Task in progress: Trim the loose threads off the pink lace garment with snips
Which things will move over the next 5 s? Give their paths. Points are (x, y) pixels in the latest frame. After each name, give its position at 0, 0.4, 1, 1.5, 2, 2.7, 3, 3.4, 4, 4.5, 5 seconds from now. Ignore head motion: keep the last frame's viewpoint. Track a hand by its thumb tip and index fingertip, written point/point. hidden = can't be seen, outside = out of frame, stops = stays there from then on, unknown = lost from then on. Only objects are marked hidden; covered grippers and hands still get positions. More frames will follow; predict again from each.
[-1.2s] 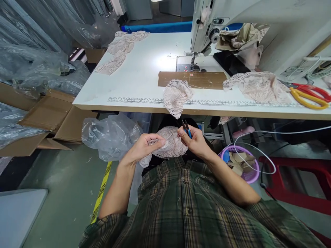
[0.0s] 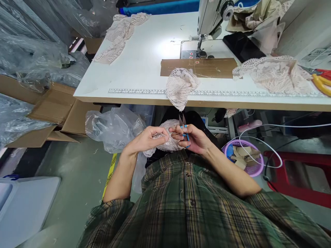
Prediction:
blue-handled thread snips: (184, 126) (196, 126) (202, 127) (196, 121) (212, 119) (189, 123) (192, 119) (214, 114) (176, 129) (179, 127) (185, 123)
left hand: (171, 140)/(167, 143) (165, 139)/(162, 142) (167, 133)/(167, 134) (161, 129)/(160, 131) (161, 128)/(161, 130) (166, 131)/(165, 133) (169, 131)/(166, 134) (163, 130)/(161, 131) (170, 132)/(168, 135) (170, 133)/(166, 139) (171, 134)/(166, 140)
right hand: (181, 134)/(181, 135) (187, 130)/(188, 136) (192, 131)/(189, 128) (183, 126)/(185, 130) (198, 122)/(202, 125) (178, 129)/(179, 131) (178, 125)/(181, 126) (204, 112)/(199, 122) (172, 133)/(169, 132) (179, 131)/(177, 130) (178, 128)/(176, 132)

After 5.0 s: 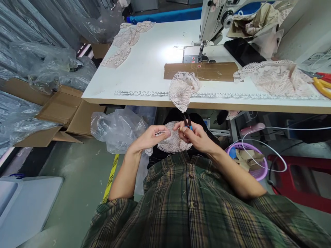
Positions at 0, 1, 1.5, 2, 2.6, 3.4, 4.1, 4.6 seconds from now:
blue-handled thread snips: (188, 123) (182, 126) (198, 124) (179, 125) (196, 128) (186, 132) (180, 130) (196, 135)
left hand: (174, 134)/(169, 140) (173, 133)/(171, 136) (168, 128)/(167, 130) (172, 127)/(172, 129) (165, 134)/(163, 134) (179, 132)/(176, 134) (177, 135)/(173, 136) (172, 146)/(172, 140)
right hand: (180, 128)/(179, 132) (174, 132)/(173, 134) (188, 125)/(189, 126) (178, 126)/(178, 133) (187, 130)/(188, 135) (176, 134)/(180, 136) (179, 132)/(182, 141) (187, 137)/(188, 142)

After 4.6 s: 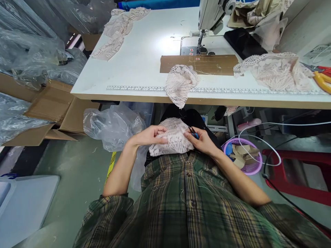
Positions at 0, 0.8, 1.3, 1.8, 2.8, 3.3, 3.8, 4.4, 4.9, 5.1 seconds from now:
blue-handled thread snips: (193, 133) (203, 116) (199, 111) (191, 117) (189, 117) (184, 126) (182, 128) (200, 121) (203, 120) (201, 116)
pink lace piece: (180, 84) (181, 83) (165, 120) (168, 130) (145, 122) (161, 127) (165, 128) (173, 122) (174, 123) (172, 119)
left hand: (169, 144)/(169, 138) (174, 83)/(163, 80) (155, 112)/(153, 116) (166, 127)/(167, 123) (142, 119)/(142, 115) (148, 120)/(156, 111) (154, 121)/(162, 112) (154, 117)/(160, 115) (160, 122)/(156, 113) (156, 119)/(152, 110)
right hand: (185, 135)/(185, 139) (194, 114)/(191, 116) (190, 109)/(183, 110) (179, 122)/(178, 119) (182, 120)/(179, 120) (182, 122)/(175, 124) (175, 130)/(174, 135) (190, 122)/(189, 124) (193, 120)/(192, 121) (192, 117)/(191, 118)

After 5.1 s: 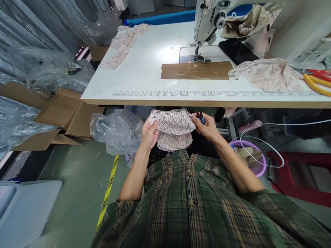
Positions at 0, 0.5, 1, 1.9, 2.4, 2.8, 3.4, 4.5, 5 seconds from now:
blue-handled thread snips: (201, 118) (194, 133) (192, 134) (191, 99) (244, 58) (256, 63) (286, 62) (240, 75) (239, 78)
pink lace piece: (173, 121) (174, 135) (173, 135) (179, 110) (207, 79) (217, 81) (254, 76) stops
pink lace piece: hidden hidden hidden hidden hidden hidden hidden (132, 40) (139, 45)
pink lace piece: (113, 59) (113, 59) (113, 59) (113, 59) (113, 59) (113, 59) (113, 59) (148, 67) (149, 65)
left hand: (158, 121)/(154, 113) (167, 139)/(164, 132) (164, 139)/(162, 132) (157, 134)/(161, 134) (162, 132)/(161, 132) (166, 134)/(162, 132) (159, 130)/(155, 126) (137, 57)/(135, 64) (134, 42)/(133, 46)
right hand: (192, 118)/(191, 120) (188, 136)/(191, 139) (188, 136)/(187, 136) (182, 101)/(184, 106) (233, 57)/(229, 59) (243, 66)/(237, 63) (274, 62)/(275, 58) (232, 74)/(225, 68) (229, 75)/(223, 77)

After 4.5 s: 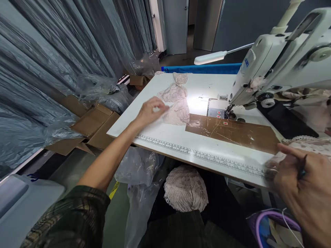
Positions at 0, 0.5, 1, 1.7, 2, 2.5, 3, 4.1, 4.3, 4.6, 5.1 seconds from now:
blue-handled thread snips: (302, 167) (299, 169) (301, 170) (213, 211) (216, 212) (227, 195) (224, 202) (222, 219) (199, 217) (213, 220) (199, 200)
pink lace piece: (168, 94) (171, 90) (151, 101) (188, 205) (185, 210) (189, 197) stops
pink lace piece: (176, 114) (177, 112) (177, 112) (177, 112) (177, 112) (177, 112) (179, 124) (194, 205) (193, 198) (195, 201) (192, 198)
pink lace piece: hidden hidden (176, 95) (176, 95) (176, 95) (176, 95) (177, 105) (202, 131) stops
pink lace piece: (180, 79) (180, 79) (180, 79) (180, 79) (180, 79) (180, 79) (189, 85) (206, 105) stops
left hand: (168, 108)/(165, 111) (167, 87)/(166, 90) (143, 85)/(145, 91) (176, 180)/(180, 182) (182, 209)/(181, 197) (172, 156)/(173, 152) (179, 139)/(180, 141) (194, 214)/(189, 214) (195, 214)/(192, 213) (190, 209)/(189, 202) (191, 206)/(191, 202)
right hand: (287, 160)/(273, 144) (281, 158)/(269, 152) (290, 164)/(274, 154) (213, 208)/(194, 197) (201, 213)/(210, 219) (218, 194)/(213, 189) (212, 200)/(206, 196) (204, 215)/(206, 215) (186, 226)/(191, 213) (198, 224)/(198, 225) (198, 201)/(201, 215)

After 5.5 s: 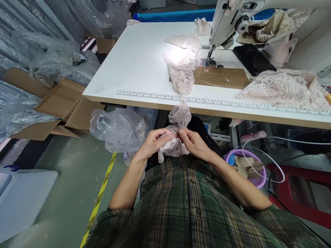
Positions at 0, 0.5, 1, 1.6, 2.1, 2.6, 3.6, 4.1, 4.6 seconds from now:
blue-handled thread snips: (182, 130) (182, 126) (194, 135) (184, 128) (179, 135) (185, 135) (196, 135) (196, 158) (199, 151)
pink lace piece: (175, 133) (178, 122) (178, 137) (182, 145) (178, 145) (176, 146) (173, 141) (171, 168) (173, 164)
pink lace piece: (182, 70) (182, 70) (179, 83) (177, 90) stops
pink lace piece: (184, 43) (184, 43) (184, 50) (181, 55) stops
pink lace piece: (203, 27) (203, 27) (202, 27) (199, 34) stops
left hand: (174, 136)/(176, 139) (173, 123)/(169, 121) (175, 132)/(175, 127) (181, 139)/(181, 140) (181, 140)/(176, 145) (180, 143)/(170, 147) (169, 131)/(166, 129) (168, 181)/(163, 180) (166, 163)/(162, 159)
right hand: (178, 132)/(178, 142) (183, 131)/(181, 135) (183, 136)/(184, 141) (187, 130)/(184, 141) (181, 136)/(185, 145) (178, 139)/(182, 146) (183, 141)/(184, 133) (186, 163)/(188, 166) (190, 151)/(192, 154)

